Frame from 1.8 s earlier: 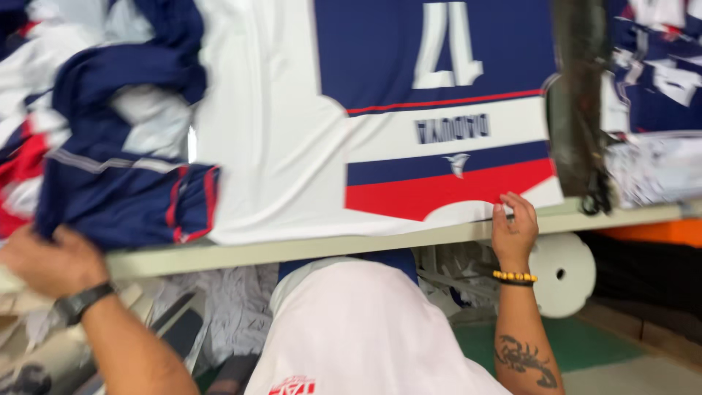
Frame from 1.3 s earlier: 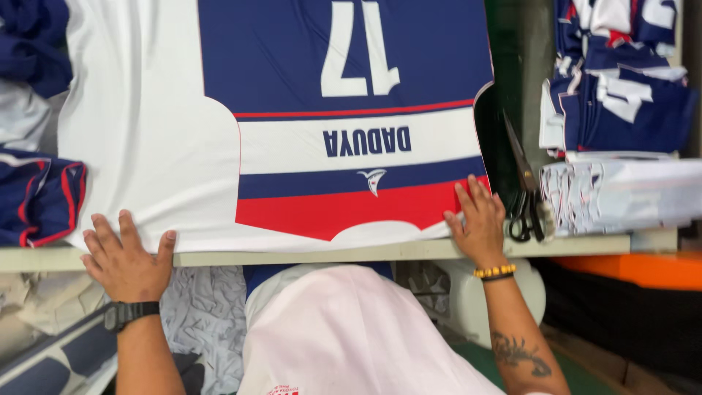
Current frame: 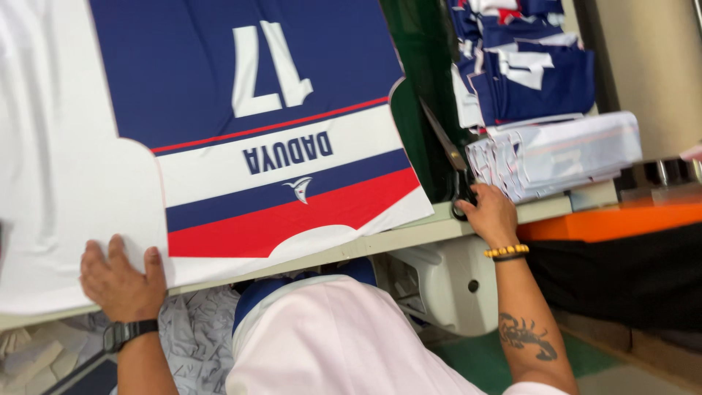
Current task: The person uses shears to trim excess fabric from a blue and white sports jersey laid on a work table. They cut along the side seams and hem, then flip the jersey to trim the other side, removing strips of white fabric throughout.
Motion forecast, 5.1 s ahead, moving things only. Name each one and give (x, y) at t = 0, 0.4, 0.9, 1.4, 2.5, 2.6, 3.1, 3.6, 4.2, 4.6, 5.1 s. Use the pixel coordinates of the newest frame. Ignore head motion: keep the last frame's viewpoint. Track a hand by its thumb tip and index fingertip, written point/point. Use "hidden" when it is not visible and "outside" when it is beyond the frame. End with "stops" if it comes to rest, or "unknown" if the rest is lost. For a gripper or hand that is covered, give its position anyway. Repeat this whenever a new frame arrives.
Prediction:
navy, white and red number 17 jersey panel: (236, 126) (224, 125) (214, 134) (181, 142) (223, 139) (226, 138) (189, 150) (182, 132) (185, 83) (203, 25) (164, 65)
black-handled shears: (454, 159) (454, 148) (455, 165) (444, 155) (419, 166) (422, 168) (441, 154) (430, 160) (277, 46) outside (323, 144)
left hand: (154, 250)/(115, 242) (149, 257)/(110, 244) (165, 265)/(124, 251) (281, 252)/(265, 229) (233, 275)/(225, 264) (235, 273)/(224, 264) (230, 268)/(219, 266) (276, 229)/(260, 212) (201, 152)/(157, 125) (197, 68)/(158, 43) (159, 226)/(113, 220)
right hand: (458, 204)/(474, 188) (459, 188)/(478, 173) (462, 208)/(481, 191) (448, 192)/(463, 193) (417, 204)/(440, 203) (419, 205)/(443, 204) (440, 195)/(457, 197) (428, 199)/(449, 200) (323, 83)/(333, 50) (333, 6)/outside (378, 192)/(378, 182)

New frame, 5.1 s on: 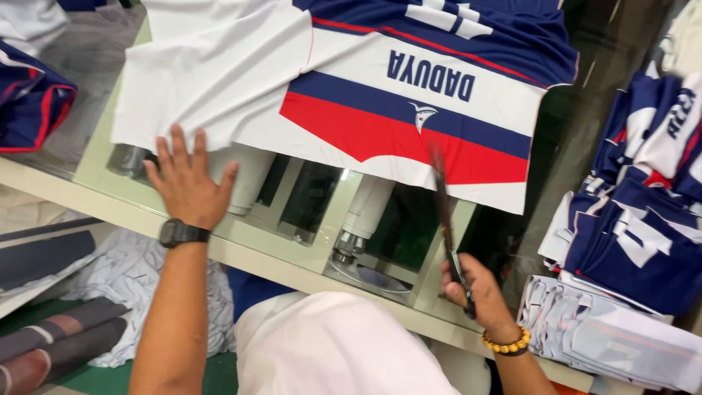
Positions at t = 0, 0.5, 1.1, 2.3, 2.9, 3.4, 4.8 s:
navy, white and red number 17 jersey panel: (367, 60) (301, 109) (301, 109) (275, 105) (216, 146) (211, 156) (216, 156)
black-handled shears: (446, 233) (395, 288) (392, 263) (428, 258) (331, 269) (328, 264) (317, 251)
left hand: (236, 167)/(201, 134) (277, 207)/(264, 184) (309, 226)/(300, 204) (110, 167)/(82, 159) (247, 240)/(229, 246) (258, 236)/(238, 240) (272, 243)/(252, 245)
right hand: (445, 286)/(445, 270) (409, 332)/(413, 327) (412, 304)/(417, 303) (456, 303)/(445, 289) (353, 305)/(368, 296) (339, 300)/(357, 294) (322, 291)/(350, 286)

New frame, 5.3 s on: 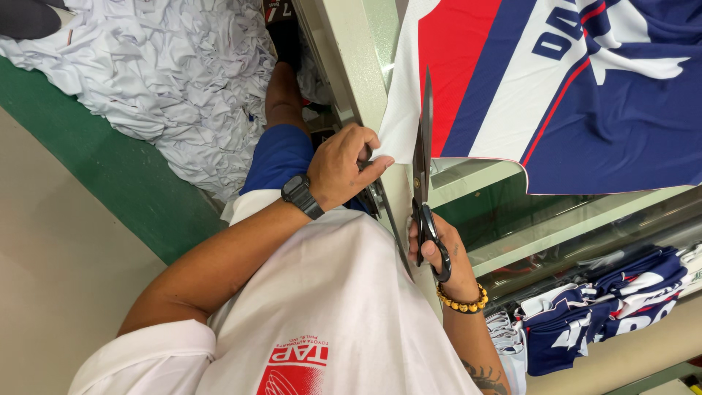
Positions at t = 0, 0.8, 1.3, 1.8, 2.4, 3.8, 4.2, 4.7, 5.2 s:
navy, white and red number 17 jersey panel: (565, 77) (582, 69) (594, 61) (598, 51) (618, 74) (568, 159) (565, 154) (579, 153) (589, 144)
black-handled shears: (423, 181) (422, 169) (422, 157) (422, 144) (492, 156) (425, 232) (426, 234) (440, 237) (447, 237)
left hand: (390, 160)/(372, 146) (390, 166)/(373, 150) (390, 169)/(375, 153) (389, 171)/(375, 153) (356, 96)/(348, 89) (452, 174)/(468, 163) (450, 173)/(463, 161) (445, 167)/(451, 157) (436, 164)/(441, 152)
right hand: (428, 248)/(413, 235) (421, 232)/(411, 225) (421, 219)/(411, 216) (415, 198)/(412, 200) (464, 194)/(503, 183) (409, 283)/(392, 266) (410, 282)/(401, 273) (434, 288)/(423, 281) (441, 279)/(435, 280)

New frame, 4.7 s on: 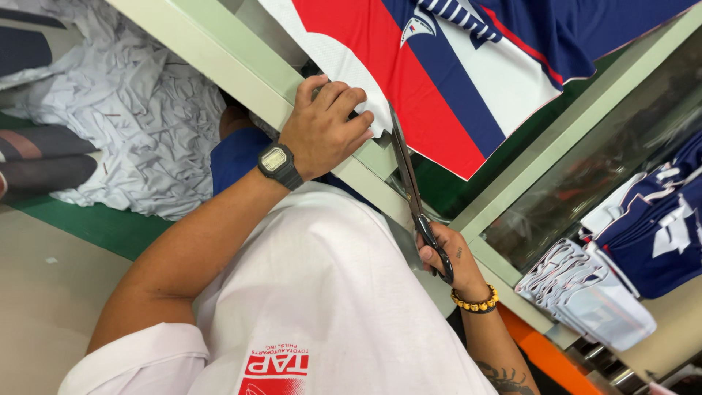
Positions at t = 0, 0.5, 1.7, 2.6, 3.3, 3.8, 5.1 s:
navy, white and red number 17 jersey panel: (483, 49) (484, 36) (473, 3) outside outside outside outside
black-handled shears: (414, 200) (421, 197) (409, 171) (409, 151) (406, 144) (406, 133) (426, 114)
left hand: (369, 131)/(366, 119) (362, 132)/(358, 119) (363, 134)/(360, 130) (366, 136)/(360, 137) (362, 137)/(355, 138) (361, 142)/(354, 141) (357, 142)/(346, 111)
right hand: (423, 251)/(422, 250) (429, 240)/(434, 244) (424, 219)/(427, 218) (430, 197)/(432, 201) (434, 188)/(436, 191) (426, 175)/(437, 179) (450, 160)/(465, 154)

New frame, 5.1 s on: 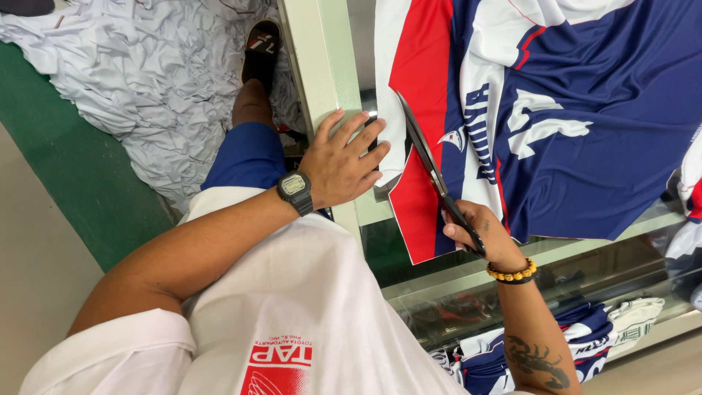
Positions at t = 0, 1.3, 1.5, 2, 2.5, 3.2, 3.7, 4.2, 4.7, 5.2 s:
navy, white and red number 17 jersey panel: (532, 110) (535, 112) (538, 109) (549, 105) (547, 123) (521, 129) (504, 138) (493, 125) (489, 123) (492, 115)
black-handled shears: (437, 181) (450, 152) (452, 150) (463, 145) (435, 213) (433, 260) (357, 241) (367, 210) (366, 201) (365, 200)
left hand: (378, 176)/(385, 146) (380, 173)/(387, 147) (382, 172)/(388, 146) (386, 174)/(393, 146) (392, 156)/(391, 149) (343, 162)/(338, 154) (349, 126)/(362, 106) (350, 122)/(358, 102) (349, 120)/(346, 114) (351, 119)/(344, 113)
right hand: (441, 228)/(447, 226) (473, 204)/(480, 200) (474, 201)/(486, 199) (482, 196)/(497, 193) (433, 280)/(434, 260) (393, 293)/(412, 276) (347, 290)/(346, 282) (365, 265)/(354, 252) (364, 255)/(354, 246) (357, 244)/(353, 242)

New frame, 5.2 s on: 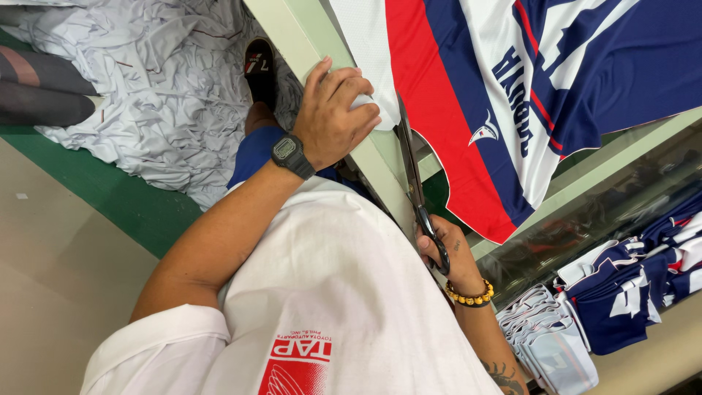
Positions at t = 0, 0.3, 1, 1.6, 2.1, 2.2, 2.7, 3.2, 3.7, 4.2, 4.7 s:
navy, white and red number 17 jersey panel: (526, 60) (532, 49) (531, 37) (520, 35) (516, 32) (518, 29) (521, 29) (526, 26) (522, 29) (567, 42) (547, 40)
black-handled shears: (416, 192) (415, 188) (411, 171) (409, 151) (406, 147) (404, 145) (406, 134) (404, 130) (402, 116) (450, 170) (489, 209)
left hand: (377, 118)/(369, 115) (373, 121)/(366, 118) (368, 133)/(360, 132) (355, 147)/(348, 146) (355, 148)/(348, 147) (354, 147)/(347, 146) (351, 150)/(345, 149) (350, 155)/(343, 153) (350, 161)/(342, 160) outside (334, 107)/(342, 74)
right hand: (418, 238)/(416, 237) (421, 236)/(418, 235) (416, 216)/(417, 222) (416, 198)/(411, 206) (409, 190)/(407, 201) (406, 189)/(405, 201) (412, 176)/(406, 187) (405, 173)/(403, 186) (407, 159)/(402, 175) (421, 219)/(451, 211) (457, 230)/(499, 229)

